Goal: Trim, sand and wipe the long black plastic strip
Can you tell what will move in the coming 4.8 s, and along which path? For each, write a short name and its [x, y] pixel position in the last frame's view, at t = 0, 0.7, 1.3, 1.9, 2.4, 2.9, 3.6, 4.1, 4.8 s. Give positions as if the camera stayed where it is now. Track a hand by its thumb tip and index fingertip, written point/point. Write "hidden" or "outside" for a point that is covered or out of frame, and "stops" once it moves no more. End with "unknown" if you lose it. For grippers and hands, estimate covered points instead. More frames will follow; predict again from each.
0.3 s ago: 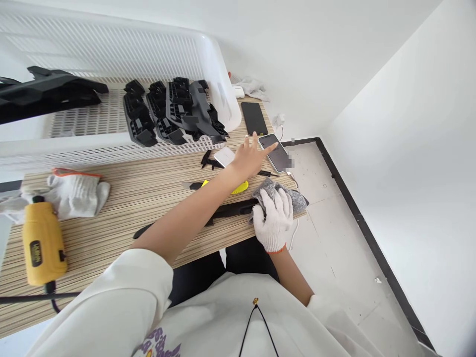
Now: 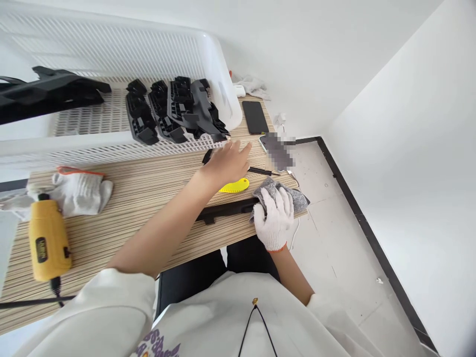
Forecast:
left hand: [246, 160]/[252, 142] [257, 153]/[272, 140] [261, 172]/[282, 166] [249, 173]/[268, 159] [265, 174]/[281, 163] [266, 170]/[283, 163] [267, 170]/[285, 166] [256, 167]/[266, 151] [264, 170]/[280, 164]

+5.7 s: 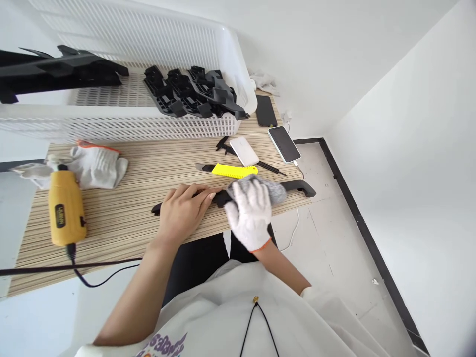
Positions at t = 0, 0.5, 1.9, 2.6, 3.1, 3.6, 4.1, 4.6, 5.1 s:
grey cleaning cloth: [262, 189] [288, 186] [295, 185] [296, 184] [296, 182] [254, 187] [286, 183] [292, 182] [294, 184]
long black plastic strip: [227, 196] [230, 195] [234, 192] [234, 192] [233, 191] [223, 190] [230, 186] [232, 178] [247, 166]
left hand: [209, 196]/[214, 193] [210, 197]/[218, 188] [231, 181]/[239, 171] [245, 152]/[259, 142] [218, 191]/[224, 182] [214, 196]/[216, 193] [213, 198]/[219, 190] [214, 197]/[219, 189] [267, 154]/[277, 143]
right hand: [228, 203]/[235, 182] [261, 196]/[271, 178] [273, 192]/[280, 177] [271, 192]/[279, 177] [272, 191]/[279, 176] [218, 209]/[223, 186] [262, 201]/[265, 184] [270, 200]/[274, 183] [271, 199]/[276, 182]

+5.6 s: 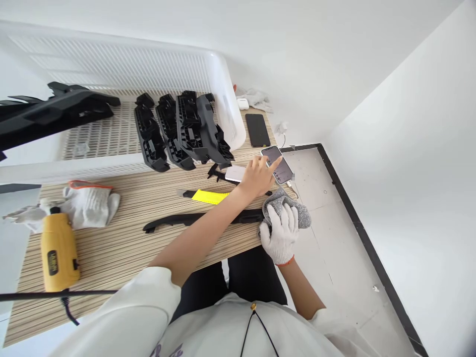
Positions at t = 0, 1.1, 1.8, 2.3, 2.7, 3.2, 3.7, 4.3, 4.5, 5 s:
left hand: [272, 174]/[281, 158] [262, 181]/[275, 173] [255, 191]/[269, 180] [262, 192]/[273, 182] [258, 189]/[270, 176] [258, 187]/[265, 171] [257, 186]/[266, 170] [278, 191]/[287, 178] [276, 190]/[285, 174] [261, 183]/[263, 168]
right hand: [265, 222]/[270, 207] [260, 227]/[266, 211] [257, 231]/[261, 215] stops

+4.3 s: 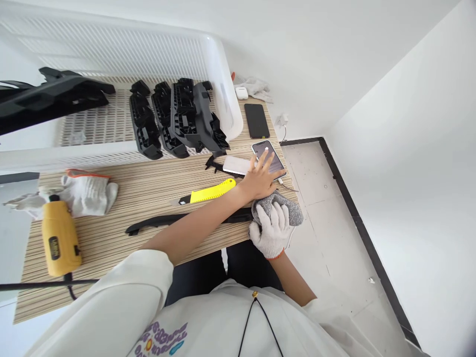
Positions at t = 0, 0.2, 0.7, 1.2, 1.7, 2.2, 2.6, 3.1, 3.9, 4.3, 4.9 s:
left hand: [276, 183]/[286, 170] [275, 182]/[284, 166] [259, 175]/[262, 160] [268, 179]/[279, 166] [266, 171]/[275, 155] [255, 160]/[259, 147] [253, 161]/[260, 147] [253, 161]/[256, 144] [250, 161]/[254, 146] [251, 161]/[254, 144] [252, 161]/[255, 142]

